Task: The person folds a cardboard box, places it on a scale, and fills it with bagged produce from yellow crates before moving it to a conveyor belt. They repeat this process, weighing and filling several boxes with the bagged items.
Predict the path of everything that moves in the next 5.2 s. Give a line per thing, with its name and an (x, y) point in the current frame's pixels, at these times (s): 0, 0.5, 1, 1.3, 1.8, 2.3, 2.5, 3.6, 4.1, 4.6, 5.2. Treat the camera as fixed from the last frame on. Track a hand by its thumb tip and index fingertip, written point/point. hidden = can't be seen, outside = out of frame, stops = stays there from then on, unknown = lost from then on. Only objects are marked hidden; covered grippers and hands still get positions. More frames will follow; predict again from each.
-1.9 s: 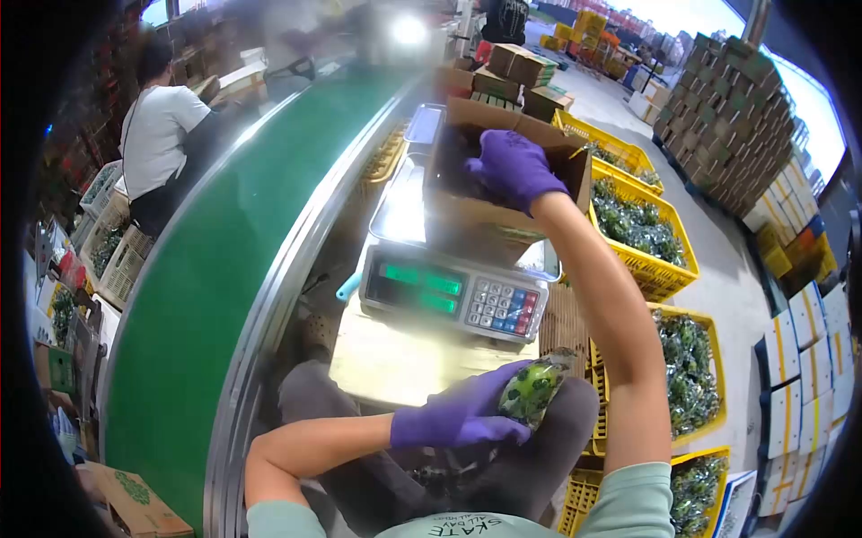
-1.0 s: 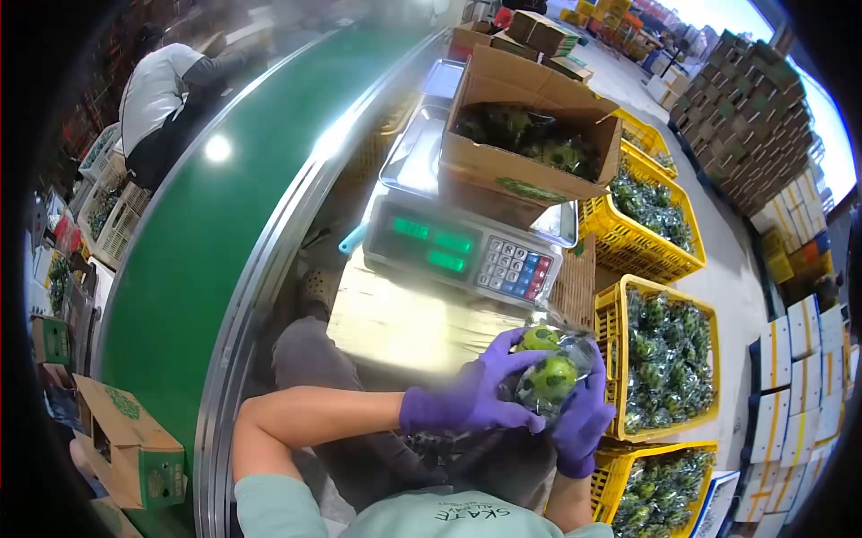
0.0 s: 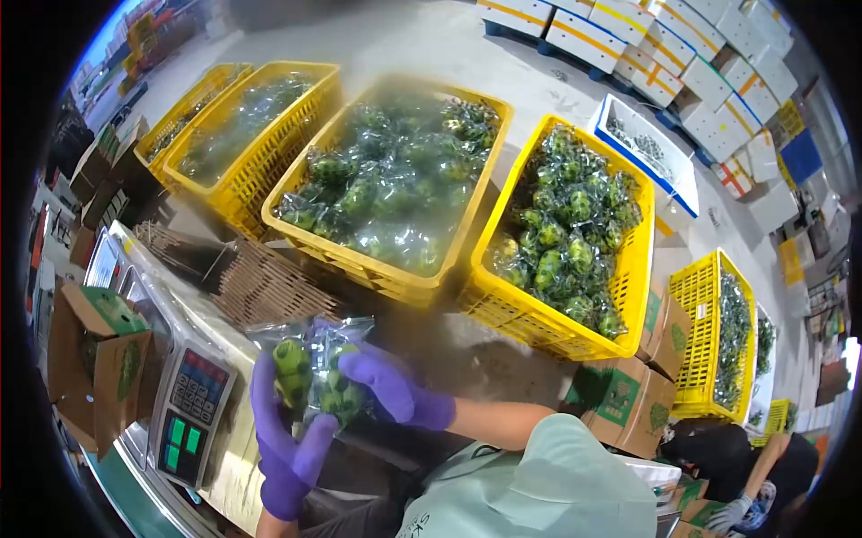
bagged green fruit: (290, 366) (396, 254) (408, 244) (359, 261) (313, 424) (232, 479) (237, 488) (269, 464) (243, 395) (416, 224) (389, 253)
bagged green fruit: hidden hidden (596, 241) (606, 216) (164, 178) hidden hidden hidden hidden hidden hidden
bagged green fruit: hidden hidden hidden hidden hidden hidden hidden (294, 451) (280, 368) (448, 229) (420, 257)
left hand: (332, 422)/(265, 354) (409, 286)/(386, 238) (397, 245)/(412, 246) (338, 263)/(363, 259) (317, 470)/(308, 391) (244, 521)/(228, 444) (241, 522)/(226, 447) (281, 497)/(273, 444) (235, 428)/(249, 363) (403, 230)/(433, 226) (375, 263)/(406, 255)
right hand: (338, 360)/(312, 338) (523, 211)/(537, 182) (595, 241)/(586, 242) (594, 222)/(605, 219) (173, 182)/(174, 100) unknown

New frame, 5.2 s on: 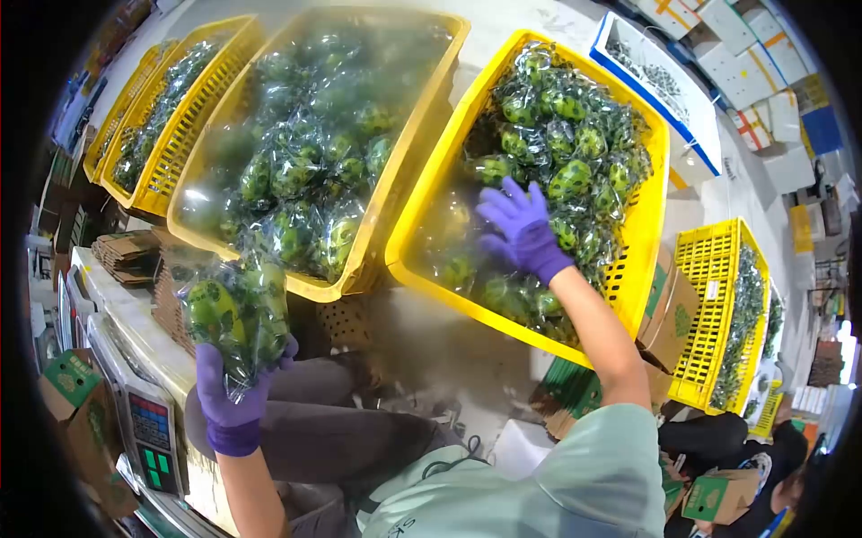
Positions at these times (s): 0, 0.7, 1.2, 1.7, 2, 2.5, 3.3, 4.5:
cardboard box with green print: (84, 424) (84, 424) (84, 424) (84, 424) (84, 424) (84, 424) (84, 424) (186, 515)
bagged green fruit: (215, 319) (225, 323) (207, 333) (160, 463) (198, 518) (158, 519) hidden hidden
bagged green fruit: (264, 307) (270, 307) (251, 311) (178, 435) hidden hidden hidden hidden
bagged green fruit: hidden (525, 190) (544, 182) (473, 133) hidden hidden hidden hidden
left hand: (194, 345)/(246, 306) (204, 357)/(248, 308) (187, 368)/(238, 317) (156, 484)/(162, 428) outside/(195, 496) (184, 537)/(133, 501) unknown
right hand: (485, 238)/(484, 206) (517, 196)/(542, 171) (511, 204)/(540, 175) (486, 166)/(509, 107) unknown

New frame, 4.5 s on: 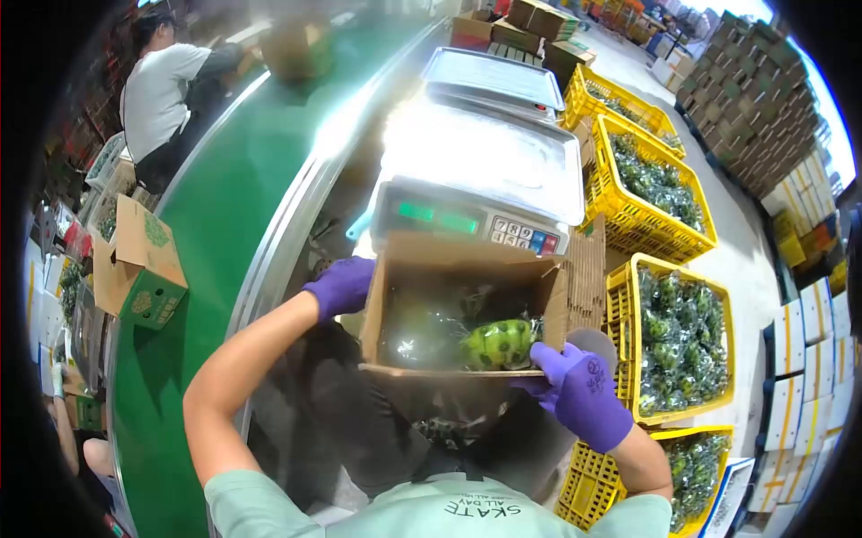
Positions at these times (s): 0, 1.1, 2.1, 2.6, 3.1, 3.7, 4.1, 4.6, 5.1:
cardboard box with green print: (465, 309) (468, 310) (450, 338) (442, 347) (169, 210) (235, 124) stops
cardboard box with green print: hidden hidden hidden hidden hidden hidden (692, 238) (578, 191) (578, 350)
left hand: (377, 283)/(379, 273) (468, 301)/(467, 219) (464, 320)/(459, 244) (433, 338)/(442, 268) (166, 159)/(116, 90) (522, 237)/(552, 137) (606, 276)/(608, 192) (519, 260)/(525, 188) (489, 431)/(501, 362)
right hand: (533, 393)/(545, 363) (540, 331)/(566, 326) (491, 367)/(517, 320) (504, 374)/(489, 347) (180, 221)/(233, 208) (587, 297)/(599, 297) (701, 313)/(694, 303) (596, 330)/(581, 318) (631, 319)/(686, 278)

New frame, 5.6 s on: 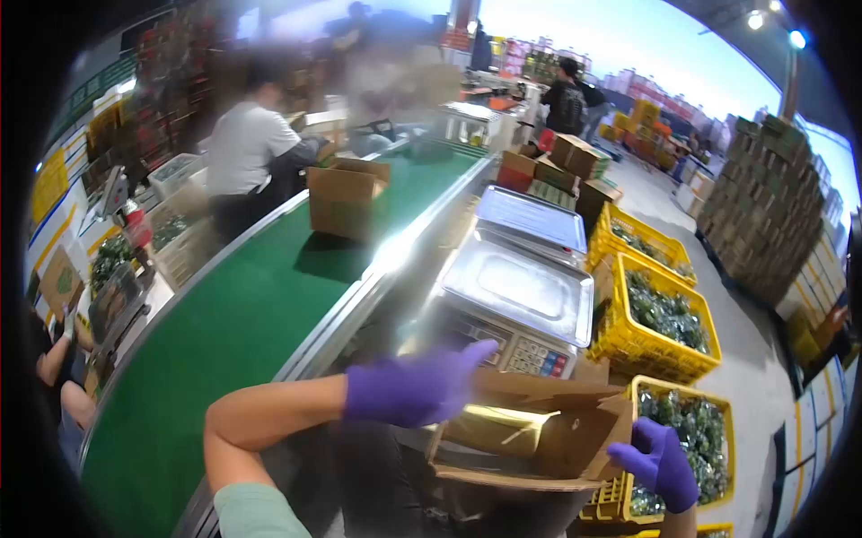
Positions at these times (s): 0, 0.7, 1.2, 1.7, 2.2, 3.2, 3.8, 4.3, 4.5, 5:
cardboard box with green print: (532, 433) (520, 416) (545, 431) (658, 330) (677, 422) (685, 425) (678, 421) (692, 412) (699, 399) (697, 396)
bagged green fruit: hidden hidden hidden hidden hidden hidden hidden (739, 401) (751, 384) hidden
left hand: (461, 399)/(487, 346) (538, 399)/(564, 348) (518, 464)/(560, 396) (677, 346)/(671, 297) (698, 399)/(685, 385) (700, 405)/(687, 396) (690, 396)/(675, 386) (679, 387)/(680, 401) (680, 382)/(687, 390) (683, 385)/(688, 386)
right hand: (614, 452)/(618, 430) (552, 457)/(561, 447) (553, 421)/(586, 369) (719, 423)/(729, 421) (703, 454)/(697, 457) (698, 464)/(691, 464) (713, 438)/(704, 432) (732, 399)/(725, 391) (744, 387)/(735, 381) (724, 403)/(725, 394)

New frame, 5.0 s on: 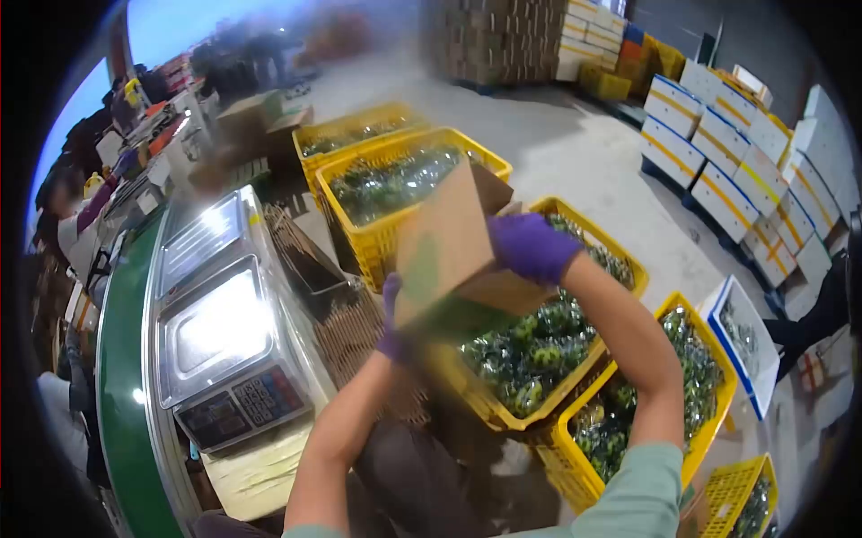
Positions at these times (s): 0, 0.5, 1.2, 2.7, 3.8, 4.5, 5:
cardboard box with green print: (465, 262) (459, 269) (433, 243) (160, 304) (172, 328) stops
left hand: (415, 283)/(437, 266) (387, 276)/(423, 268) (356, 265)/(393, 251) (177, 389)/(184, 369) (119, 407)/(133, 401) (127, 410)/(135, 398) unknown
right hand: (501, 252)/(494, 238) (527, 274)/(515, 265) (462, 359)/(465, 329) (148, 317)/(138, 303) (522, 362)/(541, 343) (484, 278)/(456, 276) (640, 385)/(654, 381)

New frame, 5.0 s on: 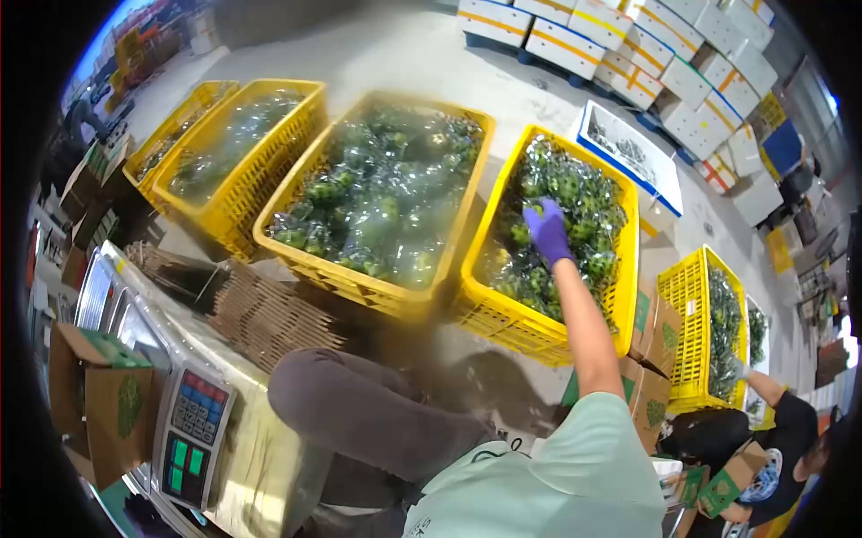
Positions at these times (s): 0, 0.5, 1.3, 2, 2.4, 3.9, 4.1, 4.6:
bagged green fruit: hidden hidden hidden hidden hidden (547, 231) (551, 196) hidden
right hand: (527, 209)/(540, 201) (546, 252)/(552, 259) (530, 273)/(546, 267) (544, 237)/(539, 240) (576, 217)/(559, 212) (563, 229)/(568, 231) (573, 205)/(574, 207) unknown

